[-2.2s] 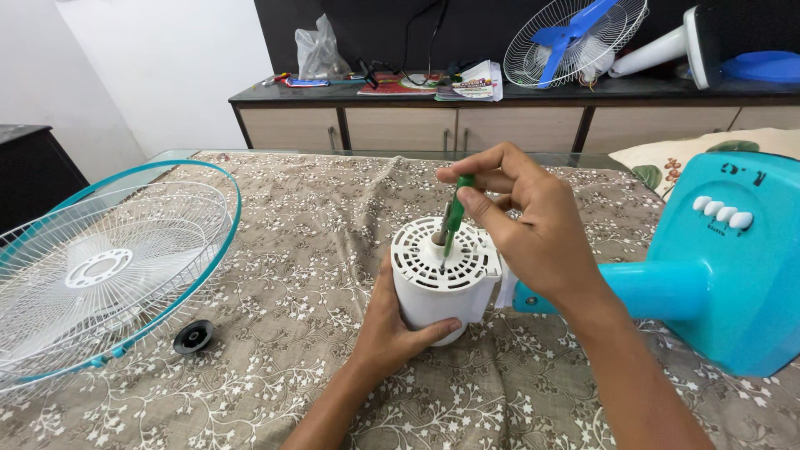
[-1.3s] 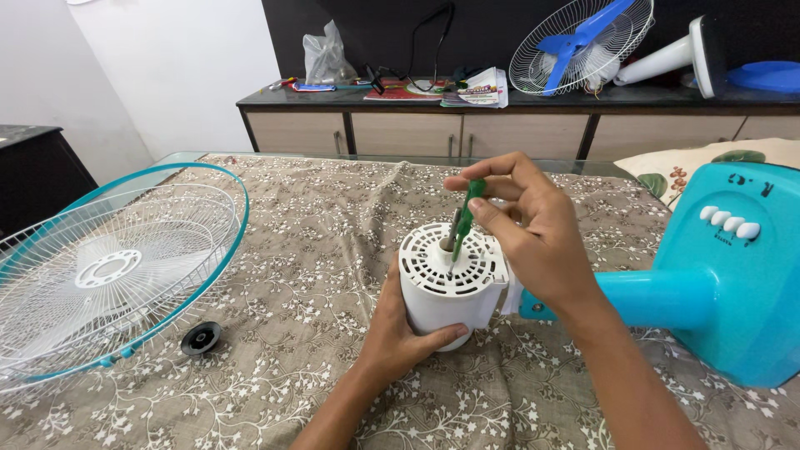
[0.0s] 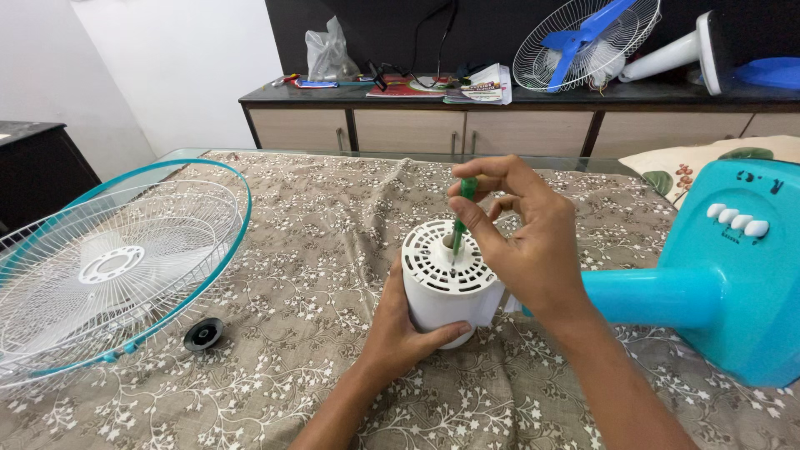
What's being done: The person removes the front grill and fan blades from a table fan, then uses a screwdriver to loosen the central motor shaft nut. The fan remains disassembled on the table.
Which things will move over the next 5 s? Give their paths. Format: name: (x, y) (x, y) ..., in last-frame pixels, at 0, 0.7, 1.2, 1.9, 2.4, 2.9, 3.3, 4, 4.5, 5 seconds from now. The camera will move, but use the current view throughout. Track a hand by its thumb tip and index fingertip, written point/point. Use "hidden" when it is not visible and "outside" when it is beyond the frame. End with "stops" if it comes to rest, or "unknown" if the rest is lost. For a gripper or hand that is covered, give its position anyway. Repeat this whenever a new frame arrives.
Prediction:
green screwdriver: (461, 217) (490, 258) (472, 267) (473, 264) (474, 262) (457, 269) stops
small metal screw: (452, 273) (454, 274) hidden hidden hidden (423, 274) (421, 277) hidden hidden hidden
left hand: (466, 331)/(416, 244) (466, 332)/(411, 244) (467, 333)/(416, 245) (465, 333)/(415, 244) (464, 333)/(410, 245) (427, 298)/(411, 272) (419, 287)/(411, 273) (327, 259)/(323, 258) (289, 299)/(281, 298) (287, 298)/(280, 298)
right hand: (449, 201)/(456, 176) (456, 277)/(457, 261) (456, 274)/(453, 253) (455, 272)/(463, 257) (450, 268)/(458, 250) (423, 276)/(432, 255) (416, 281)/(428, 265) (411, 275)/(419, 259) stops

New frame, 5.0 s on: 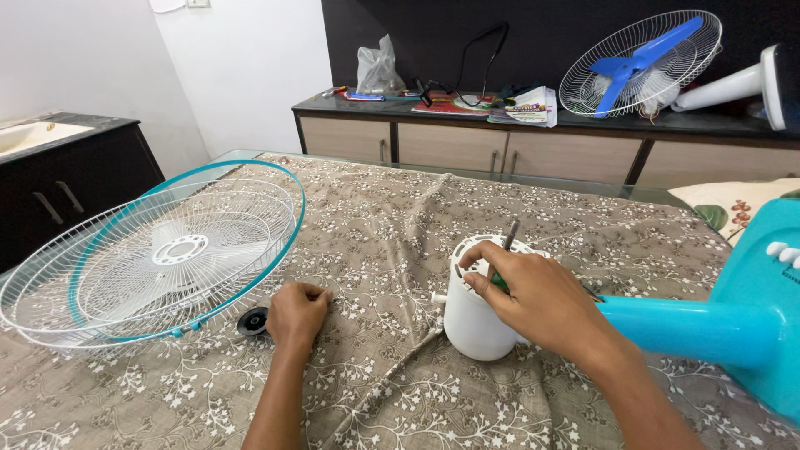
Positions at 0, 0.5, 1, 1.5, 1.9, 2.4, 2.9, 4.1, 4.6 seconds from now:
green screwdriver: (498, 279) (499, 280) (506, 275) (514, 261) (527, 239) (541, 226) (522, 231) (505, 238) (509, 240)
left hand: (329, 294)/(322, 294) (329, 281)/(325, 281) (494, 334)/(448, 261) (495, 352)/(442, 266) (495, 355)/(442, 265) (497, 356)/(443, 263) (496, 358)/(450, 263) stops
right hand: (461, 279)/(464, 269) (461, 277)/(463, 266) (479, 288)/(475, 268) (500, 271)/(494, 250) (508, 251)/(504, 236) (524, 217)/(526, 192) (514, 225)/(522, 204) (487, 238)/(501, 220) (496, 237)/(523, 217)

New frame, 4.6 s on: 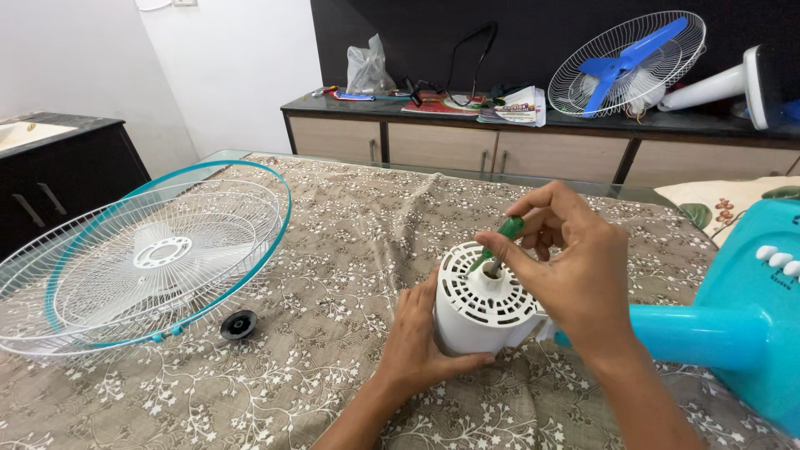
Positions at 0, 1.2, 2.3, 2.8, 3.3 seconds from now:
right hand: (483, 240)/(510, 219) (472, 238)/(483, 213) (486, 227)/(511, 221) (491, 225)/(515, 207) (487, 227)/(517, 229)

